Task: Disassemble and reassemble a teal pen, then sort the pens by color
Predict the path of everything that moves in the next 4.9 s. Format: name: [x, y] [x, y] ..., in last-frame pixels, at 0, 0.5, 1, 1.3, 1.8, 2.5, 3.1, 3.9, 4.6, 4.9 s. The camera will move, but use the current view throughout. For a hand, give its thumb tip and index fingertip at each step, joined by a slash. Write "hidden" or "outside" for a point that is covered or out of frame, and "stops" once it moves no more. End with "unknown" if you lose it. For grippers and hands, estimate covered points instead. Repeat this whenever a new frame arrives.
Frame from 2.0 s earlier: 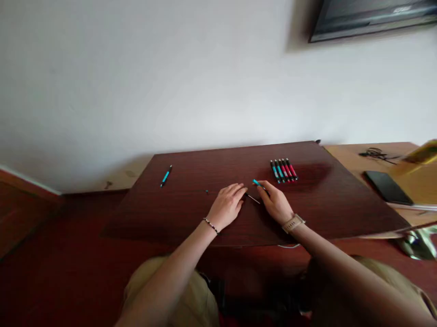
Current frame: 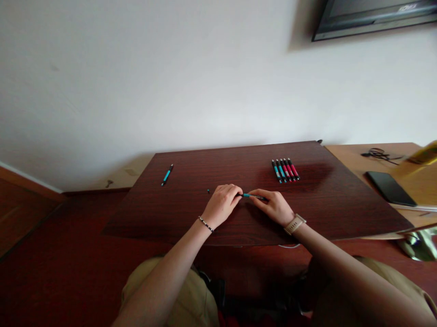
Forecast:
teal pen: [249, 196] [248, 197] [248, 197] [248, 197] [241, 190] [244, 184] [247, 181] [258, 171] [268, 180] [268, 184]
left hand: [241, 197]/[242, 196] [241, 199]/[242, 197] [242, 198]/[242, 198] [243, 198]/[243, 197] [233, 192]/[236, 188] [212, 188]/[217, 180] [208, 190]/[211, 193] [238, 198]/[242, 196] [249, 203]/[247, 197] [248, 199]/[245, 196]
right hand: [252, 198]/[247, 197] [252, 200]/[245, 198] [252, 200]/[245, 196] [251, 200]/[244, 196] [254, 194]/[253, 190] [259, 188]/[259, 186] [264, 185]/[262, 182] [259, 193]/[252, 185] [255, 197]/[253, 189] [255, 197]/[253, 192]

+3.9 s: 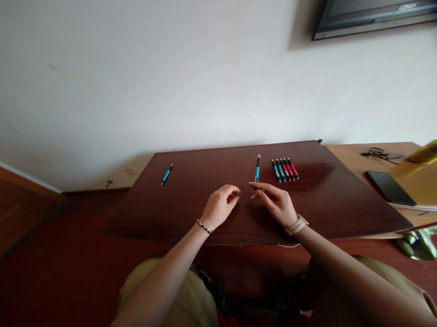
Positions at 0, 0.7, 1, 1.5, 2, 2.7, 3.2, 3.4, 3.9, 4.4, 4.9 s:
teal pen: [257, 171] [268, 179] [268, 183] [269, 185] [268, 185] [269, 185] [269, 185] [268, 185] [251, 181] [246, 185] [244, 184]
left hand: [238, 198]/[241, 196] [249, 203]/[246, 197] [248, 199]/[245, 196] [247, 195]/[243, 196] [248, 197]/[245, 197] [246, 195]/[246, 198] [247, 195]/[245, 197] [247, 195]/[248, 199] [234, 187]/[234, 191] [230, 187]/[230, 187] [226, 183]/[226, 184]
right hand: [259, 193]/[252, 184] [255, 196]/[253, 189] [255, 196]/[253, 192] [254, 198]/[253, 192] [254, 198]/[253, 193] [255, 197]/[253, 193] [254, 198]/[252, 193] [254, 198]/[252, 193] [262, 189]/[273, 166] [262, 185]/[262, 183] [261, 187]/[261, 183]

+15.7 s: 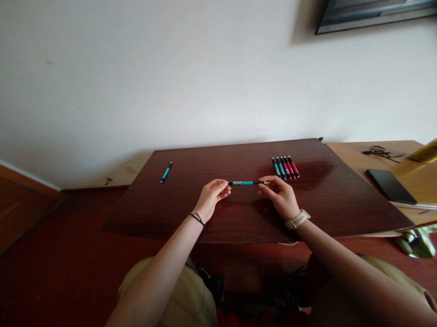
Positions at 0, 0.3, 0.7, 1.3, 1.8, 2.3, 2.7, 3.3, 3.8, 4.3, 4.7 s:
teal pen: [246, 183] [246, 183] [247, 182] [246, 184] [246, 184] [257, 186] [255, 179] [258, 177] [266, 180] [266, 176] [268, 170]
left hand: [228, 183]/[228, 185] [232, 185]/[231, 184] [228, 181]/[231, 182] [227, 182]/[228, 183] [227, 183]/[228, 184] [244, 199]/[242, 197] [255, 200]/[251, 197] [255, 197]/[254, 192] [259, 184]/[260, 177] [265, 160]/[261, 158] [267, 154]/[264, 154]
right hand: [260, 186]/[261, 182] [260, 186]/[260, 184] [260, 185]/[260, 182] [260, 186]/[259, 185] [260, 186]/[259, 185] [263, 182]/[258, 183] [254, 190]/[253, 185] [259, 187]/[260, 184] [272, 188]/[269, 184] [274, 186]/[269, 181] [277, 188]/[276, 187]

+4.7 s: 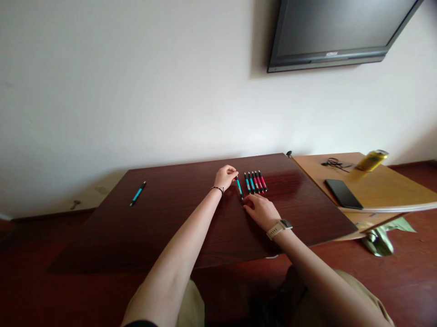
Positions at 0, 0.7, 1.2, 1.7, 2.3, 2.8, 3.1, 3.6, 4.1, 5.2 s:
teal pen: [138, 193] [138, 193] [138, 193] [138, 193] [138, 193] [138, 193] [138, 193] [138, 193] hidden [206, 208]
left hand: [239, 173]/[236, 172] [242, 173]/[241, 172] [242, 173]/[242, 174] [240, 172]/[244, 175] [240, 172]/[244, 175] [240, 172]/[244, 175] [237, 173]/[242, 171] [201, 174]/[205, 170] unknown
right hand: [246, 206]/[245, 205] [240, 208]/[242, 198] [232, 213]/[239, 198] [233, 214]/[239, 199] [233, 213]/[240, 199] [233, 214]/[240, 199] [236, 212]/[233, 211] [237, 212]/[235, 215] [237, 214]/[235, 217] [222, 206]/[223, 207]

